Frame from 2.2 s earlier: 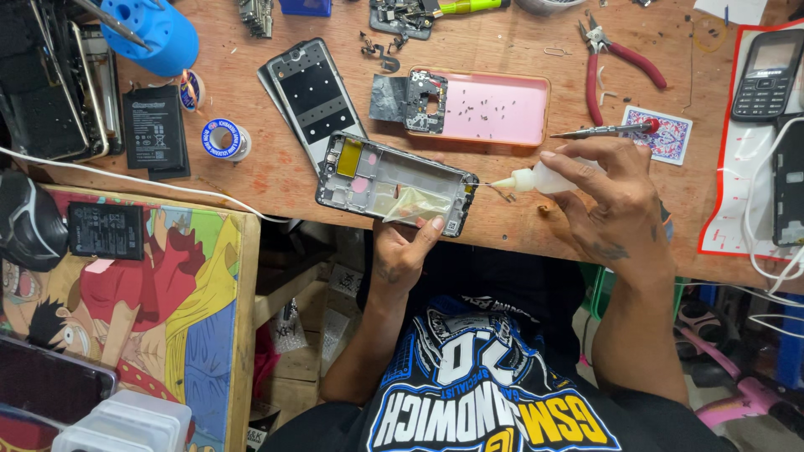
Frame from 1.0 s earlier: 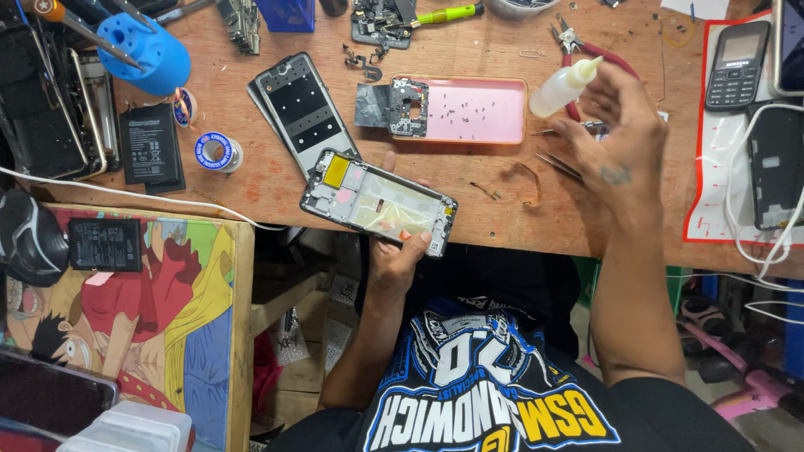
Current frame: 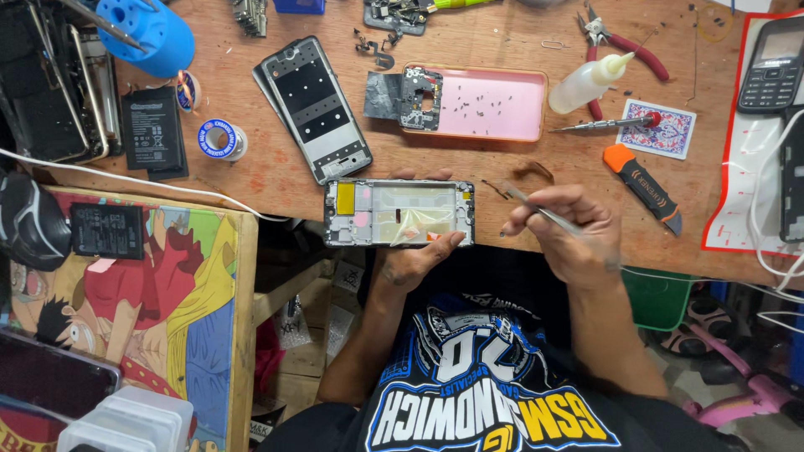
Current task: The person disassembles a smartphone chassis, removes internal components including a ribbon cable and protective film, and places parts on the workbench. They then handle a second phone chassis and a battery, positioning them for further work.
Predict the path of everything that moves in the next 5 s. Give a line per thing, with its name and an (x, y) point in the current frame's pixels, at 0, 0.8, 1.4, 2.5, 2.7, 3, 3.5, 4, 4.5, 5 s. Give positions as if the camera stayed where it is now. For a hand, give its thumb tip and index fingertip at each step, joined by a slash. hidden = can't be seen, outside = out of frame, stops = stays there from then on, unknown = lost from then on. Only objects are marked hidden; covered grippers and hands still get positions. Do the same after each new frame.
metal tweezers: (553, 217) (536, 216) (525, 224) (537, 215) (537, 215) (539, 214) (535, 213) (527, 218) (542, 207) (541, 200)
left hand: (458, 236)/(415, 173) (463, 238)/(423, 176) (461, 239)/(422, 175) (452, 234)/(416, 172) (453, 233)/(417, 171) (449, 231)/(422, 168) (450, 228)/(425, 169) (450, 227)/(429, 175) (443, 229)/(422, 171) (440, 232)/(423, 170)
right hand: (535, 219)/(534, 196) (501, 208)/(516, 202) (494, 206)/(509, 212) (505, 204)/(516, 206) (504, 205)/(515, 205) (504, 210)/(515, 206) (499, 209)/(513, 205) (496, 210)/(504, 204) (506, 206)/(513, 204) (508, 205)/(521, 198)

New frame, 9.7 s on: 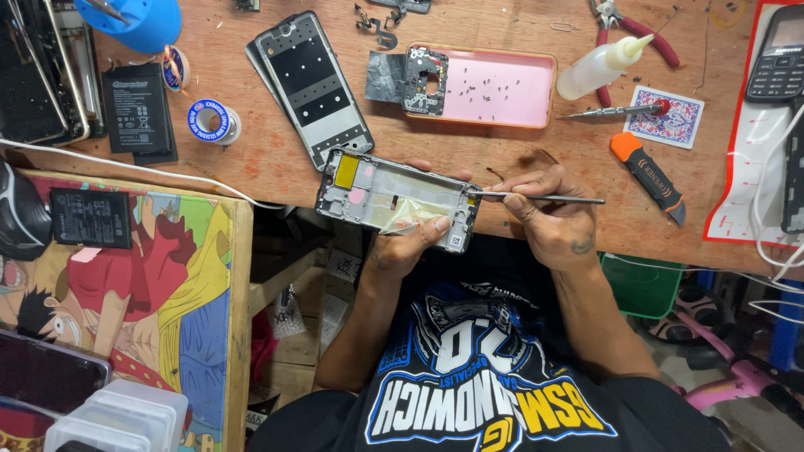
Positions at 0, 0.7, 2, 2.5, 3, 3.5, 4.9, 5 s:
gray phone chassis with yellow patch: (397, 200) (402, 199) (396, 193) (379, 196) (411, 201) (430, 195) (469, 263) (470, 264)
metal tweezers: (540, 197) (566, 200) (570, 192) (487, 186) (525, 207) (527, 222) (578, 203) (577, 203)
left hand: (443, 223)/(430, 164) (447, 222)/(431, 161) (443, 212)/(422, 154) (424, 211)/(394, 160) (457, 242)/(436, 155) (411, 186)/(413, 163) (462, 244)/(468, 198) (464, 243)/(470, 200)
right hand: (510, 198)/(524, 197) (534, 185)/(528, 174) (532, 177)/(541, 167) (466, 179)/(461, 166) (475, 264)/(495, 189) (471, 267)/(502, 202) (525, 196)/(532, 189) (523, 197)/(532, 189)

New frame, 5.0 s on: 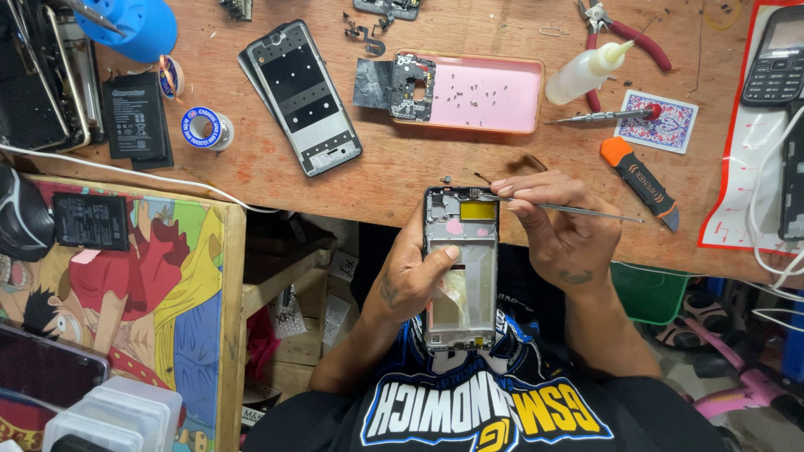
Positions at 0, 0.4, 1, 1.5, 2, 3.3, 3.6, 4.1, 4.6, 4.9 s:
metal tweezers: (565, 208) (565, 206) (572, 198) (569, 200) (570, 200) (599, 208) (546, 220) (542, 221) (522, 220) (528, 218)
left hand: (455, 247)/(462, 204) (456, 253)/(465, 215) (451, 250)/(467, 211) (452, 254)/(467, 213) (456, 254)/(471, 216) (455, 256)/(473, 219) (461, 260)/(477, 221) (467, 264)/(481, 225) (468, 255)/(475, 223) (462, 259)/(475, 220)
right hand: (511, 202)/(521, 194) (509, 203)/(520, 198) (525, 199)/(535, 193) (532, 204)/(536, 197) (536, 204)/(540, 197) (560, 203)/(557, 180) (495, 224)/(513, 196) (491, 214)/(500, 199) (487, 204)/(489, 201) (493, 203)/(495, 201)

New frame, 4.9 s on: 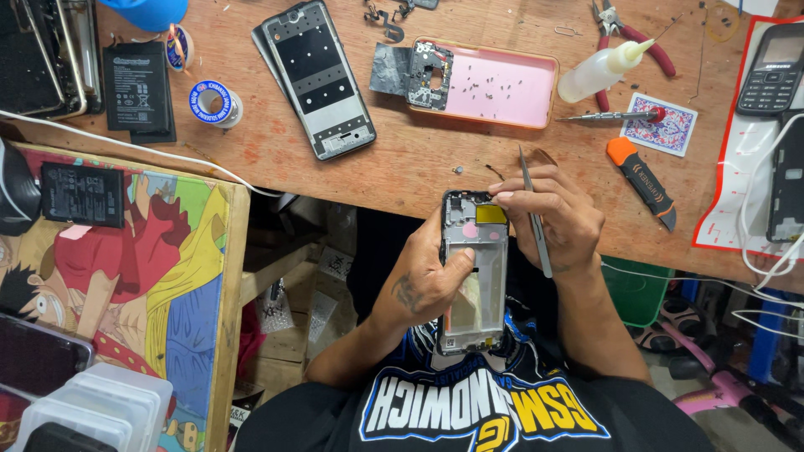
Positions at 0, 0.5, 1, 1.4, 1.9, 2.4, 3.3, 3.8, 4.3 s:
gray phone chassis with yellow patch: (474, 271) (472, 271) (468, 271) (466, 270) (392, 241) (380, 240) (443, 250) (459, 249) (450, 182)
metal tweezers: (535, 212) (542, 209) (541, 203) (547, 197) (523, 188) (469, 171) (524, 199) (532, 211) (557, 212)
left hand: (468, 251)/(482, 213) (467, 252)/(484, 218) (463, 251)/(481, 217) (461, 252)/(479, 219) (383, 222)/(392, 189) (368, 222)/(374, 189) (431, 236)/(439, 195) (440, 238)/(450, 193) (413, 167)/(431, 137)
right hand: (500, 197)/(504, 194) (500, 196)/(510, 189) (498, 189)/(511, 185) (506, 186)/(520, 181) (495, 171)/(499, 167) (458, 170)/(449, 161) (489, 197)/(492, 179) (494, 217)/(505, 189) (516, 213)/(530, 189)

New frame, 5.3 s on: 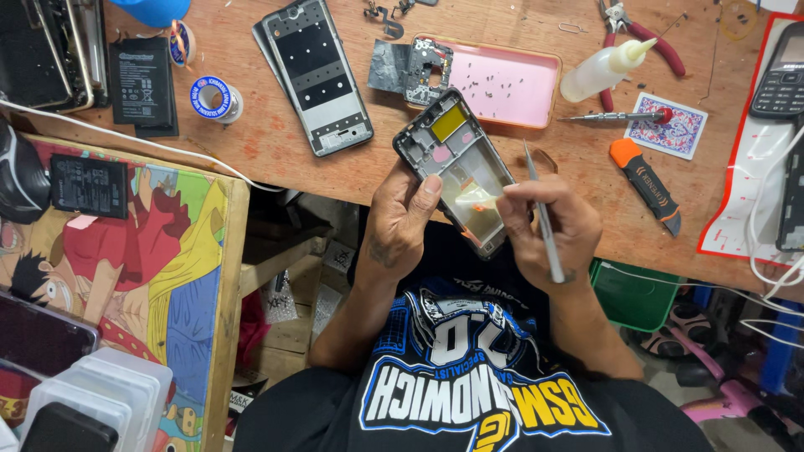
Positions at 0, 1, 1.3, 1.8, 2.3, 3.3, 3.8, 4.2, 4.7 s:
gray phone chassis with yellow patch: (461, 173) (457, 179) (456, 180) (452, 180) (449, 180) (435, 163) (440, 162) (435, 165) (427, 168)
metal tweezers: (544, 213) (518, 218) (519, 219) (525, 217) (544, 215) (578, 206) (582, 205) (576, 204) (561, 201)
left hand: (434, 179)/(448, 150) (441, 185)/(454, 175) (440, 190)/(452, 178) (438, 190)/(446, 179) (435, 192)/(439, 182) (399, 176)/(407, 141) (396, 170)/(413, 146) (396, 180)/(414, 148) (411, 214)/(424, 143)
right hand: (497, 198)/(513, 187) (479, 199)/(490, 198) (473, 203)/(488, 196) (491, 204)/(500, 201) (497, 200)/(520, 199) (536, 200)/(553, 185) (540, 201)/(560, 183) (536, 202)/(555, 184) (527, 200)/(537, 182)

